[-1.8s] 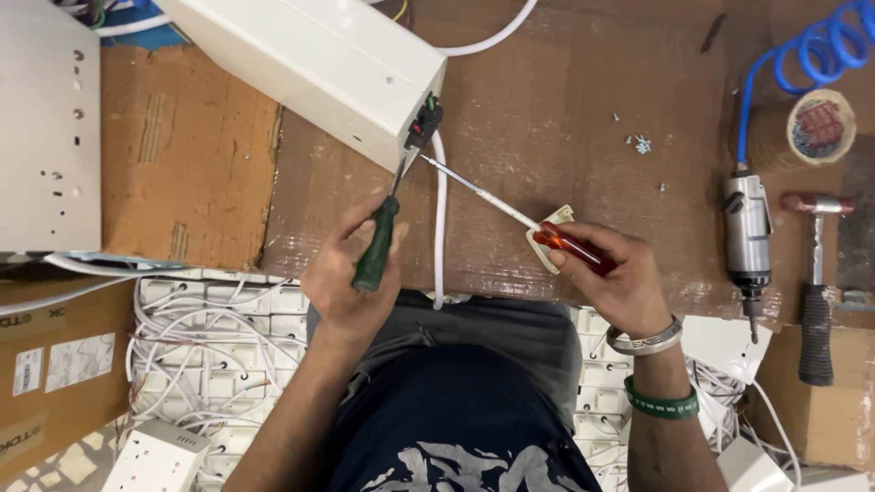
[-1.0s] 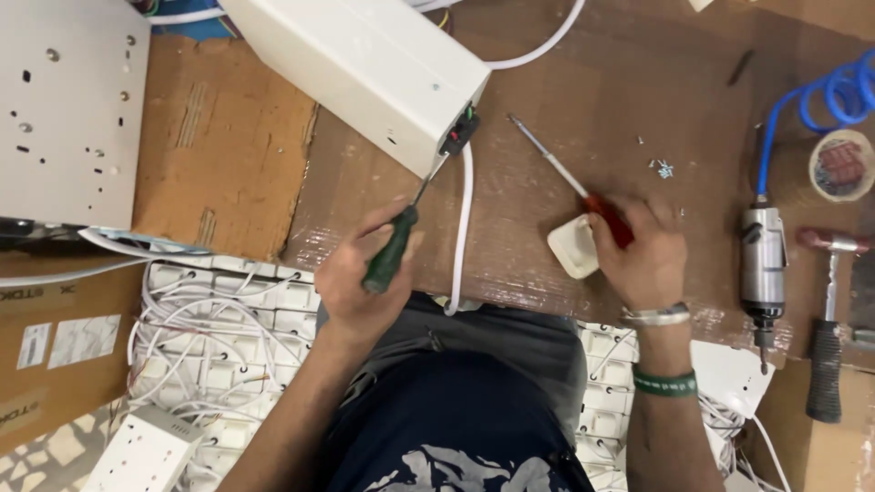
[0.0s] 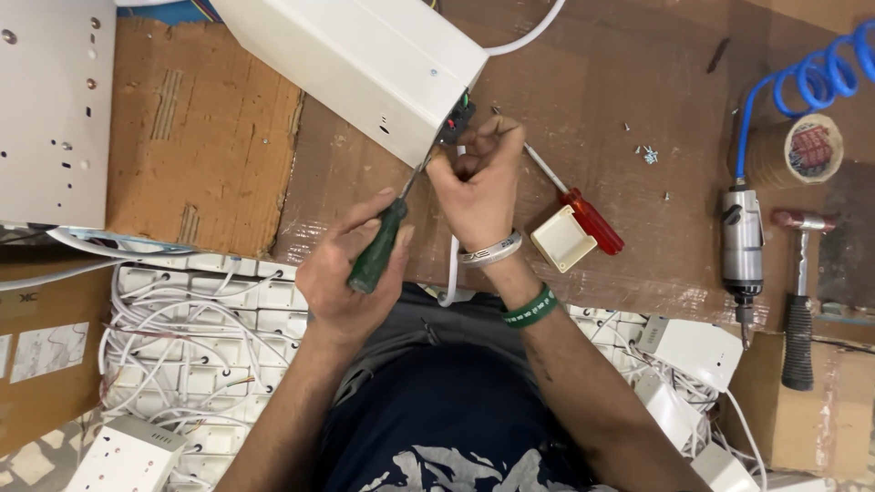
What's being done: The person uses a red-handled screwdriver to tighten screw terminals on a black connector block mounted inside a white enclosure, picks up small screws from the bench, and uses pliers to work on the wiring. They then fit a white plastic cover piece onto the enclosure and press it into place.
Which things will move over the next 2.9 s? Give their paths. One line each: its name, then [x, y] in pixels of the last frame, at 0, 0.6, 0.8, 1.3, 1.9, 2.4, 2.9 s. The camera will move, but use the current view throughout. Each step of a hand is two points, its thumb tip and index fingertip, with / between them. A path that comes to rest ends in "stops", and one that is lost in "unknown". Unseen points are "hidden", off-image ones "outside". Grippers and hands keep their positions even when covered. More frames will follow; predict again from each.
green-handled screwdriver: [392, 217] [417, 214] [419, 210] [422, 215] [424, 209] [421, 199] [385, 221]
left hand: [407, 228]/[381, 232] [431, 223]/[425, 222] [433, 219]/[429, 219] [433, 225]/[435, 222] [434, 213]/[433, 213] [436, 194]/[419, 193] [403, 225]/[375, 212]
right hand: [440, 151]/[482, 130] [452, 155]/[485, 143] [451, 155]/[485, 147] [447, 155]/[483, 147] [446, 156]/[480, 147] [449, 162]/[482, 147] [511, 198]/[521, 187]

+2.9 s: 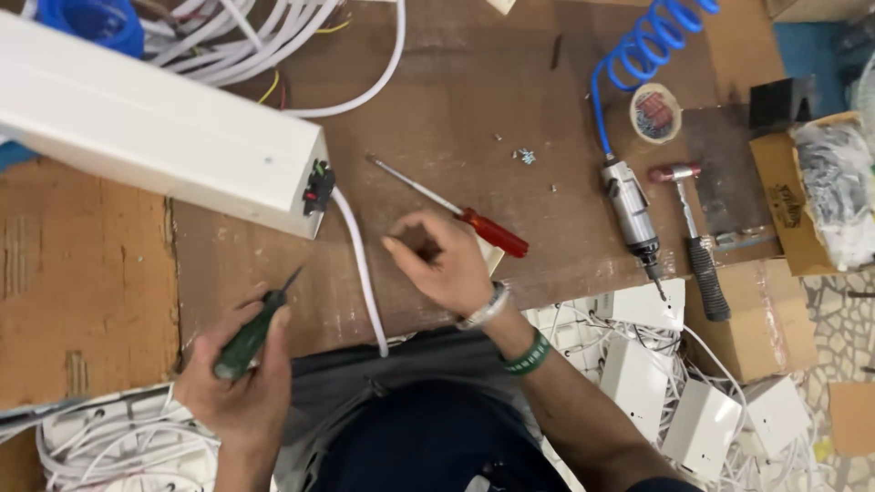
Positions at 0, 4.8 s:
left hand: [287, 312]/[247, 314] [364, 272]/[385, 275]
right hand: [388, 247]/[393, 235] outside

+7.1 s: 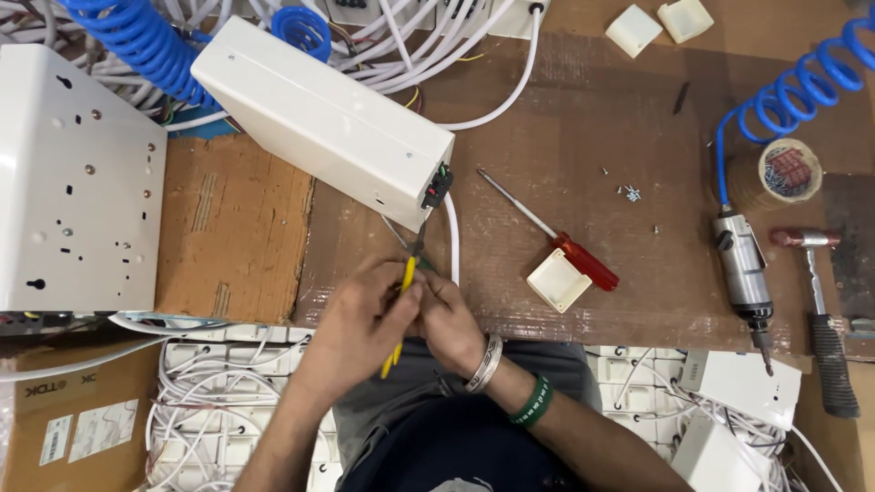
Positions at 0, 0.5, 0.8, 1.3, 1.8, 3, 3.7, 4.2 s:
yellow-handled pliers: [406, 284] [399, 283] [400, 282] [401, 275] [401, 277] [394, 271] stops
left hand: [423, 297]/[419, 288] [400, 275]/[409, 291] [395, 274]/[411, 285] [390, 266]/[394, 276] [404, 267]/[394, 272] [397, 259]/[391, 271] [395, 263]/[390, 276] [394, 261]/[382, 281]
right hand: [418, 282]/[395, 285] [411, 269]/[390, 285] [408, 266]/[387, 288] [409, 261]/[387, 278] [398, 258]/[376, 271] [409, 301]/[400, 281] [600, 298]/[591, 248] [554, 271]/[571, 243]

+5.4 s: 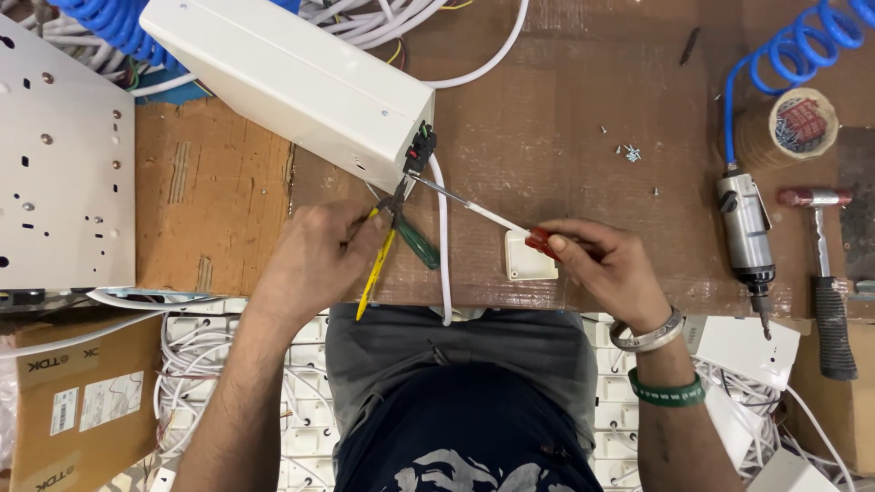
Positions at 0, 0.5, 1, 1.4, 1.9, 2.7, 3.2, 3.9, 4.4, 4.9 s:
red-handled screwdriver: [517, 227] [516, 226] [519, 214] [517, 212] [513, 206] [515, 208] [513, 207] [515, 204] [515, 204] [512, 221]
right hand: [557, 241]/[544, 223] [553, 234]/[543, 220] [550, 212]/[546, 234] [541, 235]/[541, 209] [540, 232]/[540, 205] [540, 233]/[539, 208] [537, 234]/[537, 207] [537, 225]/[539, 199] [538, 225]/[539, 200] [540, 232]/[528, 226]

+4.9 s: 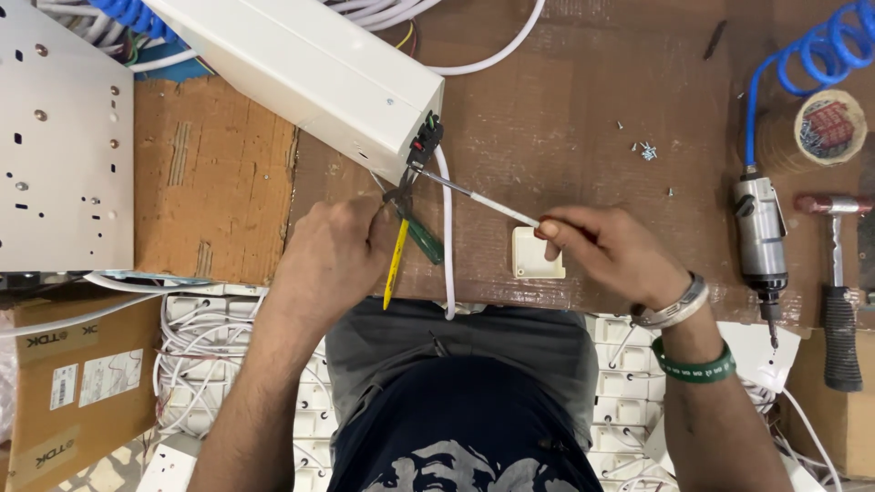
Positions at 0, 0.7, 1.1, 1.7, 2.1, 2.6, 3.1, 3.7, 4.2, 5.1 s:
right hand: [553, 231]/[541, 223] [541, 227]/[548, 230] [530, 230]/[543, 207] [545, 244]/[545, 218] [545, 245]/[545, 219] [544, 245]/[544, 219] [547, 242]/[545, 213] [541, 225]/[560, 209] [536, 230]/[557, 212] [534, 240]/[554, 211]

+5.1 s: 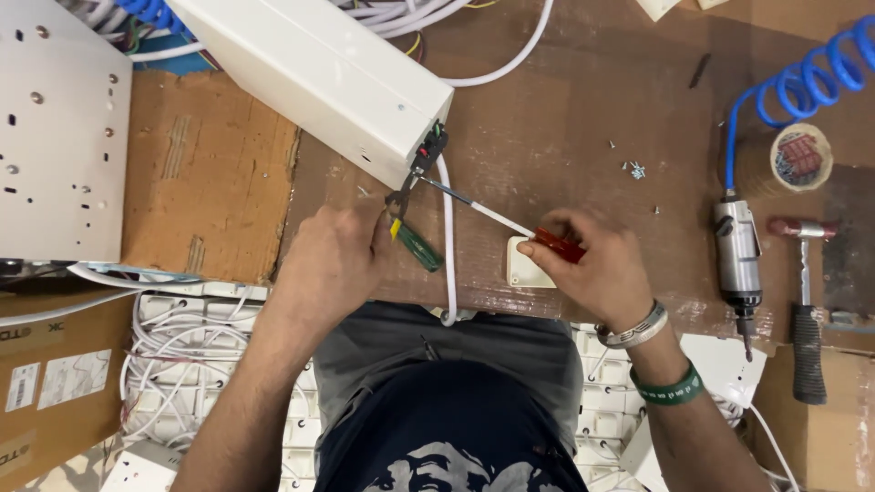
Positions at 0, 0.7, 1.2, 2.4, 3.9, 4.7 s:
red-handled screwdriver: [520, 228] [522, 225] [521, 227] [500, 230] [499, 224] [503, 208]
right hand: [527, 248]/[548, 221] [532, 233]/[539, 230] [530, 229]/[529, 238] [505, 232]/[496, 229] [482, 214]/[477, 217] [480, 207]/[476, 202]

